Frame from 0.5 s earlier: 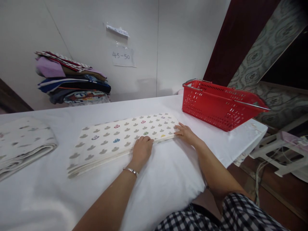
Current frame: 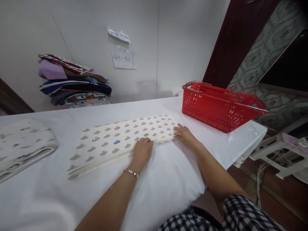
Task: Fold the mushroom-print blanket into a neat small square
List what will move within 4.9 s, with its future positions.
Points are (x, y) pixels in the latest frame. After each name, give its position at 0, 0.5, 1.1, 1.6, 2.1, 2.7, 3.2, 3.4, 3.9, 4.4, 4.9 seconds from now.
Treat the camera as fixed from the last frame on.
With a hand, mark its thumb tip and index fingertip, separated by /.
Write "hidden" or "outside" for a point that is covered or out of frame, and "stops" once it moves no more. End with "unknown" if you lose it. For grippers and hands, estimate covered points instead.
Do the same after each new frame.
cream mushroom-print blanket: (127, 139) (127, 140) (126, 140) (126, 140) (126, 140) (125, 140) (120, 137) (122, 137) (123, 137) (126, 137) (126, 137)
left hand: (151, 145)/(154, 146) (152, 145)/(154, 146) (151, 145)/(154, 146) (151, 145)/(154, 146) (151, 145)/(154, 146) (151, 146)/(154, 146) (151, 147)/(154, 147) (150, 147)/(154, 147) (150, 148)/(154, 147) (153, 149)/(154, 148) (123, 129)/(118, 125)
right hand: (177, 136)/(173, 137) (177, 134)/(174, 135) (178, 135)/(175, 136) (178, 133)/(175, 131) (179, 127)/(181, 132) (180, 132)/(182, 126) (163, 129)/(163, 122) (163, 129)/(164, 123) (159, 121)/(161, 115) (162, 123)/(162, 119) (161, 123)/(161, 119)

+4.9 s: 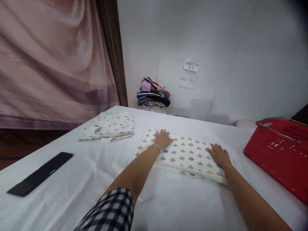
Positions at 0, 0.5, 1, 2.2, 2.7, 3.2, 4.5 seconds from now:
left hand: (173, 140)/(169, 133) (169, 138)/(164, 132) (169, 138)/(165, 133) (158, 140)/(153, 134) (157, 139)/(153, 133) (157, 139)/(153, 133) (157, 136)/(155, 132)
right hand: (209, 150)/(210, 145) (201, 145)/(202, 140) (176, 142)/(178, 136) (164, 141)/(167, 134) (195, 141)/(198, 136) (207, 147)/(210, 143) (215, 162)/(217, 156)

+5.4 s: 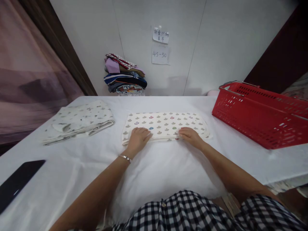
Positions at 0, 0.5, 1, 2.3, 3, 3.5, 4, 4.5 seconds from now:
left hand: (150, 135)/(151, 134) (160, 137)/(161, 138) (160, 136)/(160, 138) (157, 138)/(157, 140) (139, 142)/(139, 143) (124, 145)/(126, 142) (123, 145)/(124, 142) (137, 132)/(136, 128)
right hand: (180, 134)/(177, 135) (174, 136)/(171, 137) (175, 135)/(174, 138) (174, 137)/(171, 138) (169, 141)/(164, 141) (165, 140)/(160, 140) (163, 141)/(159, 142) (162, 140)/(159, 141)

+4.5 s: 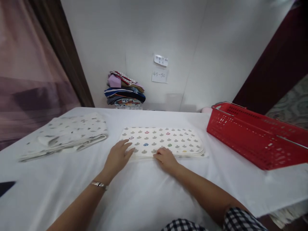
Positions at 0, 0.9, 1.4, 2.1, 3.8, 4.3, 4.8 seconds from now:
cream mushroom-print blanket: (160, 142) (159, 143) (159, 143) (159, 143) (157, 143) (167, 144) (168, 143)
left hand: (132, 149)/(131, 144) (135, 149)/(131, 143) (139, 135)/(135, 131) (139, 134)/(134, 130) unknown
right hand: (157, 158)/(154, 160) (184, 144)/(184, 139) (168, 134)/(169, 130) (161, 134)/(163, 129) (195, 138)/(198, 136) (201, 137)/(204, 139) (205, 142)/(207, 141)

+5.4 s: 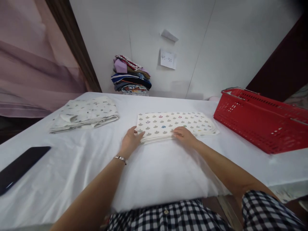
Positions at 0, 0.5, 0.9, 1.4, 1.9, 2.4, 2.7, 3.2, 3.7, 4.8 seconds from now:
left hand: (143, 132)/(137, 127) (151, 139)/(151, 137) (150, 139)/(151, 138) (151, 140)/(150, 141) (150, 140)/(149, 141) (149, 141)/(148, 143) (149, 142)/(147, 144) (148, 141)/(147, 145) (148, 141)/(147, 145) (151, 128)/(150, 130)
right hand: (175, 135)/(171, 133) (167, 135)/(164, 135) (168, 134)/(166, 138) (167, 137)/(165, 137) (167, 137)/(165, 137) (166, 135)/(163, 136) (154, 133)/(150, 132) (139, 124)/(138, 119) (135, 123)/(136, 118) (149, 129)/(150, 123)

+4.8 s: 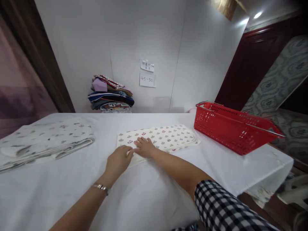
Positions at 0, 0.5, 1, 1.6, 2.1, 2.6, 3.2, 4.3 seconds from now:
left hand: (133, 149)/(134, 151) (132, 150)/(130, 144) (132, 151)/(129, 145) (132, 151)/(129, 145) (133, 150)/(130, 144) (134, 150)/(131, 144) (141, 151)/(141, 152) (145, 155)/(146, 158)
right hand: (132, 150)/(134, 142) (161, 135)/(162, 130) (178, 132)/(180, 129) (180, 130)/(182, 128) (183, 133)/(184, 130) unknown

